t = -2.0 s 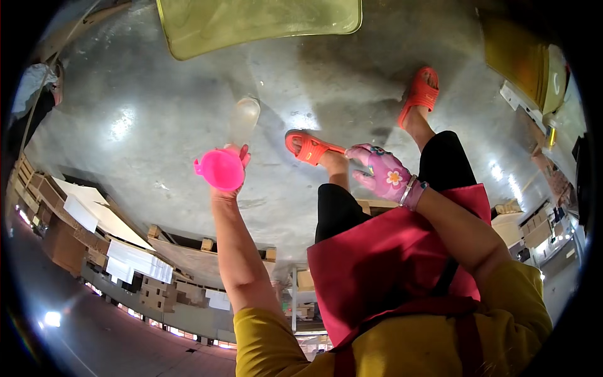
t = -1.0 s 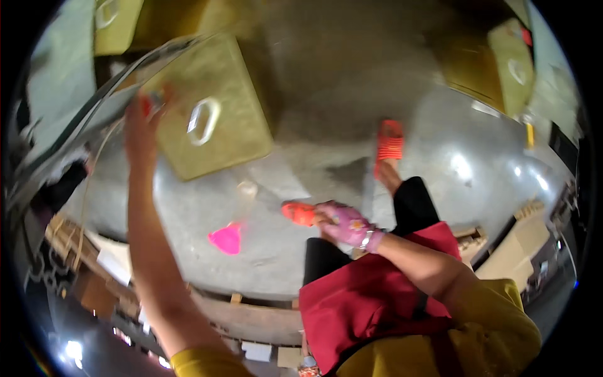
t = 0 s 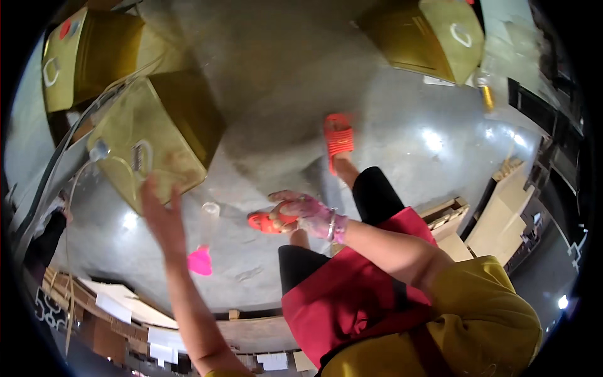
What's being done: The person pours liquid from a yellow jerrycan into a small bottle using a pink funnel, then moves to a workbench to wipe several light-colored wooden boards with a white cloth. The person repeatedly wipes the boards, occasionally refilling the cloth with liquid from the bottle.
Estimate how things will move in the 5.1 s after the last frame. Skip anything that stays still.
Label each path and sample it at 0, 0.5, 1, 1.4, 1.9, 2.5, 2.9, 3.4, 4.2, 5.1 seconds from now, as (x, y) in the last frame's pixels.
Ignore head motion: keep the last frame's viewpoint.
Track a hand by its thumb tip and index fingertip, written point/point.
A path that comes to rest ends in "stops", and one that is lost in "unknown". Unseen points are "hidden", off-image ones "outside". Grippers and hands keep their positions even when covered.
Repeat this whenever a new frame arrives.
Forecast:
yellow metal jerrycan: (155, 141) (155, 141) (155, 141) (158, 142) (256, 240) (310, 256) (306, 235) (293, 239) (281, 248) (280, 246)
red jerrycan cap: (284, 218) (369, 156) (457, 56) (460, 59) (460, 59) (460, 59) (460, 59) (460, 59) (460, 59) hidden
left hand: (173, 186)/(154, 175) (146, 158)/(144, 160) (148, 158)/(143, 159) (142, 164)/(141, 169) (251, 276)/(253, 295) (299, 316)/(303, 320) (281, 306)/(274, 303) (256, 304)/(247, 305) (240, 304)/(234, 302) (232, 306)/(227, 304)
right hand: (284, 207)/(273, 201) (369, 139)/(365, 135) (459, 47)/(461, 43) (448, 117)/(447, 101) (355, 189)/(352, 184) (365, 186)/(360, 188) (377, 170)/(372, 175) (371, 206)/(369, 207) (366, 239)/(360, 243) (388, 246)/(380, 240)

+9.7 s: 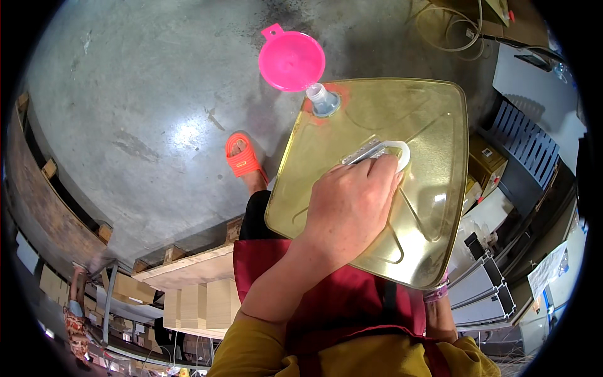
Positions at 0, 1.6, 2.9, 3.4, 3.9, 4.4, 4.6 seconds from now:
yellow metal jerrycan: (372, 177) (375, 175) (382, 169) stops
right hand: (442, 238)/(429, 231) (443, 236)/(432, 231) (438, 247)/(436, 233) (438, 250)/(433, 237) (441, 247)/(435, 237) stops

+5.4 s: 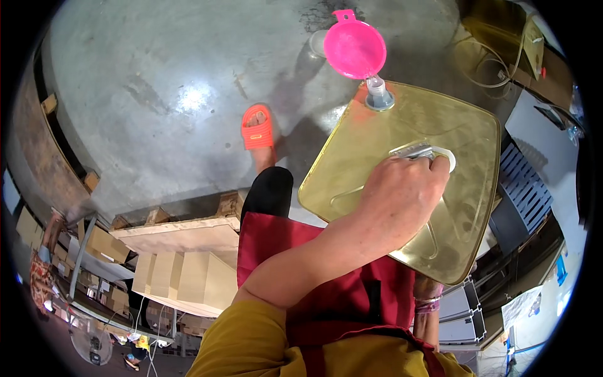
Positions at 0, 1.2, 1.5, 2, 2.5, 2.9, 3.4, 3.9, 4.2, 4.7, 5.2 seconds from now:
left hand: (439, 180)/(431, 172) (436, 176)/(428, 173) (432, 179)/(428, 173) (423, 186)/(427, 176) (427, 193)/(427, 187) (423, 199)/(422, 198) (428, 193)/(429, 193) (424, 186)/(426, 183) (424, 185)/(428, 178) (430, 190)/(433, 184) (435, 202)/(435, 197)
right hand: (437, 259)/(432, 248) (424, 264)/(431, 251) (432, 264)/(432, 250) (421, 264)/(422, 250) (412, 235)/(410, 225) (413, 236)/(411, 225) (414, 235)/(410, 225) (423, 244)/(419, 234) (432, 252)/(427, 241) (427, 248)/(422, 238) (409, 231)/(404, 222)

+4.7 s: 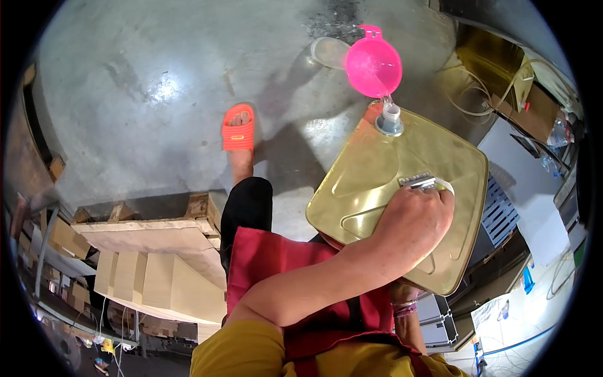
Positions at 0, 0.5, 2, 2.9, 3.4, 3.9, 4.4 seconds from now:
yellow metal jerrycan: (400, 196) (398, 195) (346, 161) (467, 77) (458, 68) stops
red jerrycan cap: hidden hidden (417, 242) (417, 242) (417, 242) (438, 219) (471, 177)
left hand: (427, 212)/(430, 207) (427, 222)/(427, 218) (438, 210)/(434, 210) (491, 90)/(495, 85) (489, 157)/(490, 153) (408, 244)/(409, 245) (473, 169)/(464, 160)
right hand: (404, 261)/(399, 251) (388, 245)/(383, 236) (334, 208)/(328, 202) (364, 194)/(360, 187) (382, 199)/(373, 193) (397, 230)/(390, 223) (386, 203)/(381, 195)

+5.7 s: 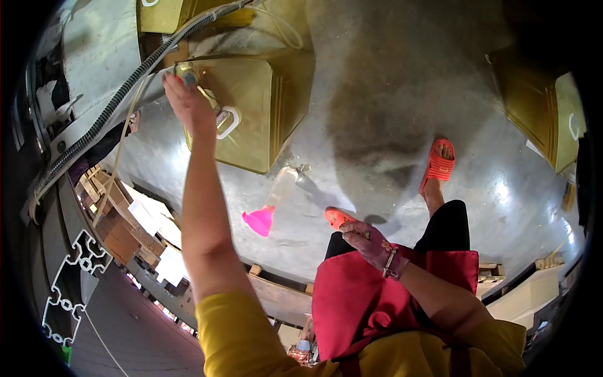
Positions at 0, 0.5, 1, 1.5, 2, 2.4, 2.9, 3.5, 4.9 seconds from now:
pink funnel: (259, 221) (259, 221) (259, 221) (259, 221) (249, 226) (184, 179) (199, 121) (201, 127) (201, 127)
red jerrycan cap: hidden (179, 81) (181, 86) (178, 98) stops
left hand: (189, 84)/(171, 70) (185, 87)/(174, 75) (189, 84)/(175, 68) (220, 210)/(212, 206) (246, 226)/(247, 226) (174, 183)/(167, 173) (237, 140)/(223, 124) (275, 201)/(265, 201) unknown
right hand: (346, 235)/(341, 233) (342, 237)/(337, 232) (346, 234)/(340, 233) (339, 238)/(333, 233) stops

